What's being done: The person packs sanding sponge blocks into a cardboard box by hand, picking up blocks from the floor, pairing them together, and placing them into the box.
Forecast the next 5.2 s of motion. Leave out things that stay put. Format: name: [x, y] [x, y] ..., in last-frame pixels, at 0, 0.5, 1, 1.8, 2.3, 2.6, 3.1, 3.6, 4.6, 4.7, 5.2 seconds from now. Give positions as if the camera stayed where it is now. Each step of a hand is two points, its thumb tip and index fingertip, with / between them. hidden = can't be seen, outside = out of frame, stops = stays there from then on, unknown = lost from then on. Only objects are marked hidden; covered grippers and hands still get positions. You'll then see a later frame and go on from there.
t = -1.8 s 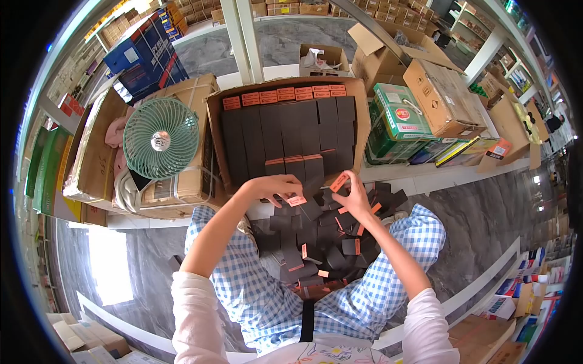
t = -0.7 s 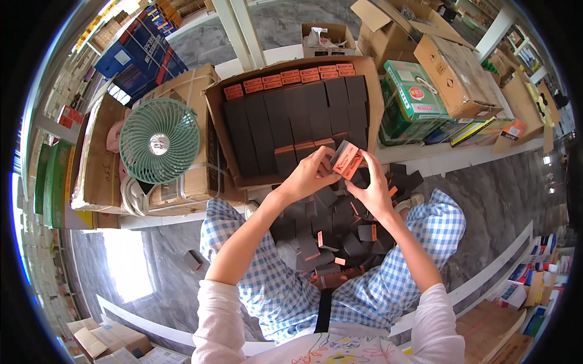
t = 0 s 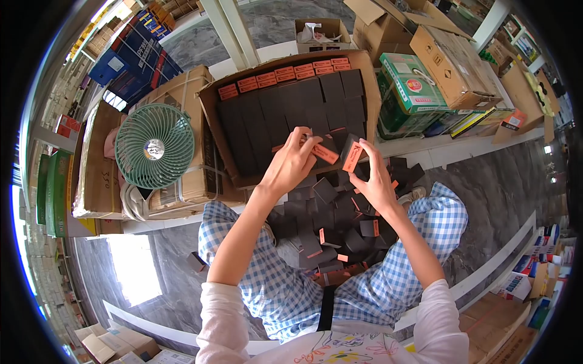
black sanding sponge with orange label: [324, 149] [329, 159] [335, 145] [346, 143] [344, 147] [338, 140] [345, 146] [345, 152] [256, 152] [256, 155] [264, 155]
black sanding sponge with orange label: [351, 154] [341, 166] [346, 152] [344, 160] [342, 161] [336, 152] [348, 162] [349, 161] [259, 164] [257, 167] [266, 167]
left hand: [311, 156]/[318, 139] [325, 172]/[337, 143] [328, 180]/[343, 156] [323, 146]/[324, 137] [322, 146]/[332, 146] [311, 139]/[328, 142] [337, 165]/[325, 134] [331, 174]/[326, 139] [252, 165]/[249, 145] [250, 167]/[248, 149] [258, 168]/[255, 149]
right hand: [353, 174]/[363, 142] [344, 186]/[346, 154] [349, 180]/[353, 153] [358, 164]/[386, 133] [360, 158]/[365, 142] [357, 165]/[366, 138] [371, 149]/[351, 148] [358, 158]/[357, 155] [326, 204]/[326, 170] [325, 205]/[322, 174] [324, 203]/[318, 177]

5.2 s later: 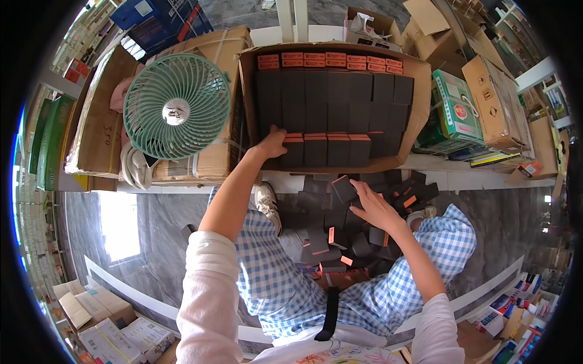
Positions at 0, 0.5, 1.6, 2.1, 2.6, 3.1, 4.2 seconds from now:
black sanding sponge with orange label: hidden hidden hidden [314, 239] [315, 234] [344, 196] [349, 164]
black sanding sponge with orange label: [338, 236] [338, 236] [336, 233] [334, 234] [336, 231] [368, 185] [405, 178]
left hand: [284, 152]/[284, 131] [289, 150]/[287, 133] [337, 215]/[337, 209] [318, 250]/[316, 224] [319, 249]/[317, 221] [339, 208]/[332, 177] [353, 173]/[335, 145]
right hand: [353, 208]/[354, 180] [359, 208]/[360, 183] [337, 245]/[340, 224] [331, 248]/[336, 225] [335, 241]/[338, 222] [361, 200]/[370, 169] [391, 196]/[416, 159]

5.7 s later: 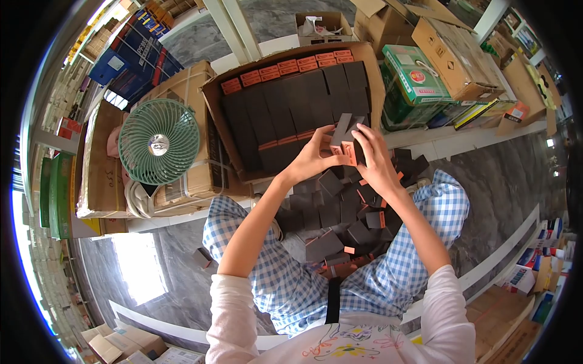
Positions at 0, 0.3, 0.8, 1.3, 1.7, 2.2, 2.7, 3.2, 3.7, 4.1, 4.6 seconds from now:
black sanding sponge with orange label: [340, 134] [332, 134] [343, 132] [353, 131] [349, 133] [348, 133] [341, 138] [342, 128] [351, 116] [346, 126] [344, 125]
black sanding sponge with orange label: [352, 139] [344, 138] [356, 141] [351, 144] [347, 148] [345, 148] [338, 151] [343, 142] [355, 128] [348, 138] [346, 137]
left hand: [347, 160]/[334, 127] [339, 154]/[329, 134] [335, 154]/[336, 127] [335, 144]/[337, 133] [331, 139]/[335, 136] [328, 139]/[333, 135] [332, 160]/[333, 129] [334, 145]/[338, 122] [350, 129]/[346, 113] [344, 138]/[340, 125] [338, 143]/[338, 126]
right hand: [360, 162]/[354, 133] [354, 163]/[341, 136] [353, 145]/[356, 131] [346, 154]/[361, 128] [343, 156]/[360, 129] [341, 159]/[358, 131] [339, 163]/[352, 132] [352, 157]/[365, 125] [375, 146]/[386, 118] [381, 152]/[391, 124] [375, 162]/[379, 135]

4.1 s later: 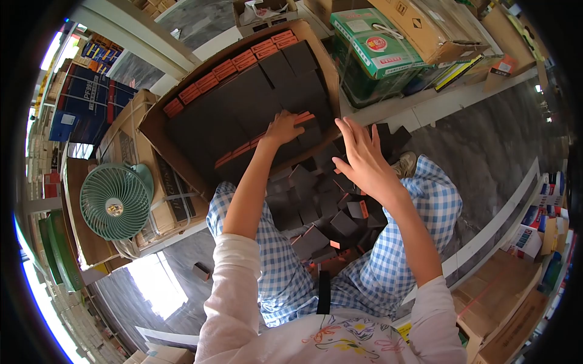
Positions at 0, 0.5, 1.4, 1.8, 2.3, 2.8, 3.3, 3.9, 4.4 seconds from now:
left hand: [302, 133]/[297, 118] [298, 139]/[294, 120] [320, 165]/[323, 147] [313, 195]/[309, 184] [308, 212]/[304, 206] [311, 216]/[304, 199] [312, 210]/[305, 195] stops
right hand: [337, 156]/[344, 120] [334, 166]/[334, 134] [337, 178]/[342, 151] [333, 196]/[337, 182] [334, 216]/[338, 199] [320, 209]/[325, 196] [322, 201]/[324, 188] [323, 199]/[324, 190] [326, 203]/[334, 195]

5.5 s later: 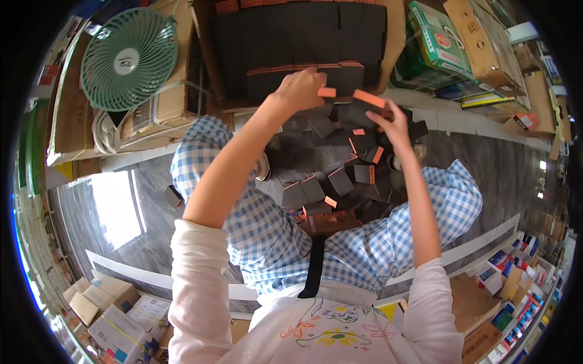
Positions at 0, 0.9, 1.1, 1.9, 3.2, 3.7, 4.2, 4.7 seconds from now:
black sanding sponge with orange label: [321, 100] [348, 63] [359, 58] [369, 73] [364, 83] [380, 68] [376, 77] [382, 75]
black sanding sponge with orange label: [366, 109] [384, 93] [391, 93] [404, 88] [407, 89] [390, 95] [394, 94] [403, 88]
left hand: [316, 101]/[319, 86] [336, 40]/[339, 48] [343, 39]/[345, 45] [366, 64]/[360, 53] [367, 77]/[363, 65] [366, 54]/[364, 49] [361, 65]/[360, 66] [366, 62]/[367, 65]
right hand: [368, 113]/[374, 102] [393, 81]/[384, 82] [401, 78]/[391, 78] [404, 81]/[413, 74] [408, 81]/[416, 79] [404, 78]/[390, 84] [409, 78]/[391, 83] [418, 77]/[396, 70]

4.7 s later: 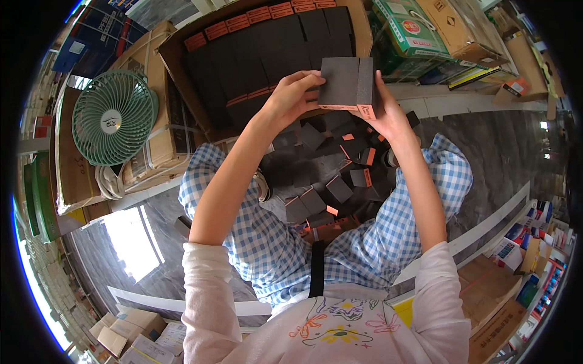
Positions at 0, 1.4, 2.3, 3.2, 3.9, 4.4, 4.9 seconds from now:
black sanding sponge with orange label: [340, 83] [348, 95] [350, 96] [356, 96] [340, 103] [344, 60] [346, 62]
black sanding sponge with orange label: [365, 89] [354, 105] [354, 103] [361, 87] [345, 90] [333, 47] [337, 48]
left hand: [320, 76]/[325, 76] [332, 88]/[331, 83] [335, 92]/[331, 84] [341, 104]/[335, 69] [333, 111]/[346, 77] [337, 63]/[331, 41] [340, 59]/[337, 42]
right hand: [377, 75]/[356, 73] [374, 75]/[350, 79] [377, 75]/[354, 80] [383, 74]/[358, 75] [343, 114]/[352, 82] [373, 95]/[393, 73] [368, 90]/[387, 67]

